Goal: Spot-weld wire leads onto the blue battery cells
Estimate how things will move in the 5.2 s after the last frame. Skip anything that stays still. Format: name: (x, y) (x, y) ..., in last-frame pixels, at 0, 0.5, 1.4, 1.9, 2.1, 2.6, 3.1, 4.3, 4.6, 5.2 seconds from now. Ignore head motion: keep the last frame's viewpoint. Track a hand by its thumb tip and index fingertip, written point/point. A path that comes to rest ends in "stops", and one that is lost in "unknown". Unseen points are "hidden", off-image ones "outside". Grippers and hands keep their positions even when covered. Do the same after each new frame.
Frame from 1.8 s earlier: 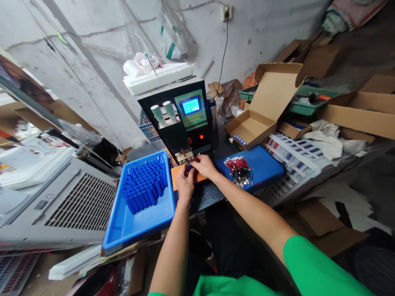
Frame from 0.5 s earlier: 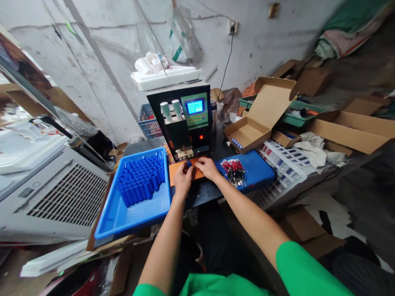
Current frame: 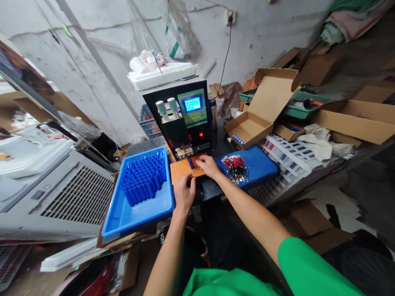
left hand: (193, 177)/(193, 175) (193, 171)/(195, 171) (194, 164)/(194, 165) (193, 164)/(192, 163) stops
right hand: (196, 160)/(199, 166) (194, 168)/(196, 169) (199, 156)/(201, 161) (195, 154)/(197, 159) (192, 155)/(193, 159) (189, 157)/(191, 160) (189, 157)/(191, 160) (189, 157)/(191, 160) (189, 157)/(191, 160) (192, 163)/(193, 164)

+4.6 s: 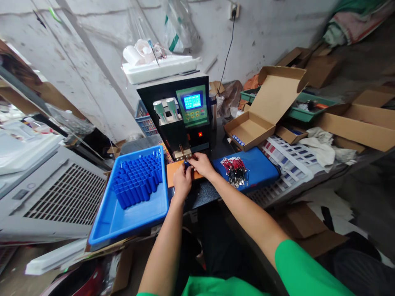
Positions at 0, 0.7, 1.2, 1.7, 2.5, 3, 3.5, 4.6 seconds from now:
blue battery cell: (186, 165) (188, 166) (201, 159) (238, 126) hidden hidden hidden hidden
red and black wire lead: (189, 160) (192, 164) (206, 156) (241, 123) hidden hidden hidden hidden
right hand: (187, 158)/(189, 162) (191, 165)/(191, 166) (205, 152)/(203, 155) (240, 122)/(238, 127) (228, 125)/(228, 132) (223, 127)/(226, 132) (225, 127)/(227, 132) (227, 158)/(226, 159)

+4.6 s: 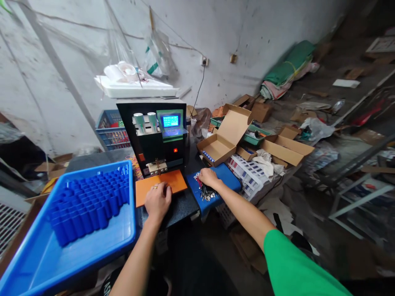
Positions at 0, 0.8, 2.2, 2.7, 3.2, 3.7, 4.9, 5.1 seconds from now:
red and black wire lead: (199, 176) (207, 163) (176, 190) (167, 194) (163, 196) (169, 193) (179, 188) (176, 181)
left hand: (169, 186)/(167, 184) (169, 188)/(168, 185) (176, 196)/(175, 192) (164, 200)/(163, 197) (159, 201)/(161, 204) (121, 217)/(126, 203) (165, 184)/(165, 183) (166, 184)/(166, 181)
right hand: (201, 175)/(200, 177) (206, 159)/(207, 163) (176, 177)/(178, 180) (170, 182)/(172, 186) (162, 198)/(164, 199) (169, 195)/(171, 199) (178, 185)/(180, 189) (175, 178)/(177, 182)

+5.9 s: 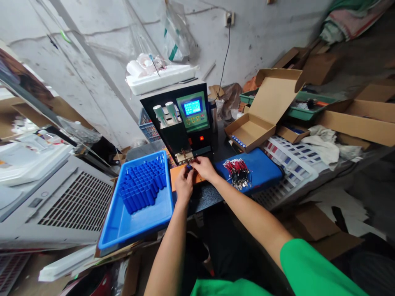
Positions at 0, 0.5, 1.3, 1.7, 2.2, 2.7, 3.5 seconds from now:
red and black wire lead: (191, 163) (191, 163) (192, 163) (195, 166) (197, 168) (194, 173) (200, 167)
left hand: (193, 169)/(193, 165) (193, 170)/(193, 166) (193, 169)/(193, 165) (193, 170)/(192, 166) (196, 182)/(195, 179) (193, 178)/(195, 178) (193, 174)/(193, 168)
right hand: (190, 162)/(190, 165) (190, 162)/(191, 165) (192, 163)/(193, 166) (193, 165)/(199, 170) (196, 163)/(201, 168) (193, 175)/(195, 175) (200, 162)/(204, 166)

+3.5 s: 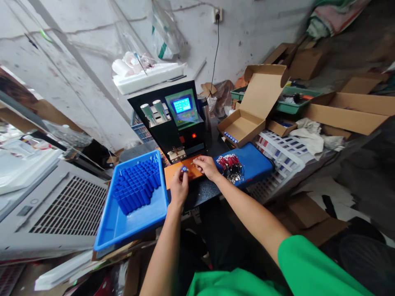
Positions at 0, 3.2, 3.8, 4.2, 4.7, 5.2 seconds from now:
blue battery cell: (184, 170) (182, 168) (201, 157) (225, 125) hidden hidden
red and black wire lead: (193, 164) (187, 163) (205, 152) (229, 120) hidden hidden
right hand: (192, 160)/(196, 164) (185, 161)/(187, 166) (203, 151)/(203, 155) (226, 120)/(226, 125) (219, 125)/(221, 132) (219, 123)/(222, 129)

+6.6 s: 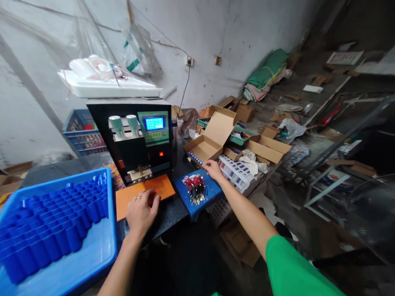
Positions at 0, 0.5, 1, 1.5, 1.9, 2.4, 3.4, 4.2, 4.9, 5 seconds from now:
blue battery cell: hidden hidden hidden hidden hidden hidden hidden (82, 248) (146, 192) (147, 191)
red and black wire lead: (204, 167) (204, 165) (165, 201) (146, 216) (140, 225) (138, 229) (157, 211) (166, 207) (169, 190) (165, 187)
left hand: (158, 195)/(153, 190) (156, 197)/(153, 192) (157, 213)/(158, 208) (137, 223)/(143, 218) (131, 234)/(136, 226) (134, 242)/(134, 232) (96, 245)/(98, 231) (92, 247)/(91, 237) (152, 192)/(150, 190) (153, 192)/(151, 189)
right hand: (202, 165)/(202, 167) (202, 159)/(204, 160) (166, 188)/(169, 188) (145, 203)/(151, 203) (141, 213)/(147, 213) (140, 213)/(146, 214) (156, 212)/(160, 214) (165, 205)/(167, 209) (167, 189)/(169, 193) (164, 186)/(165, 190)

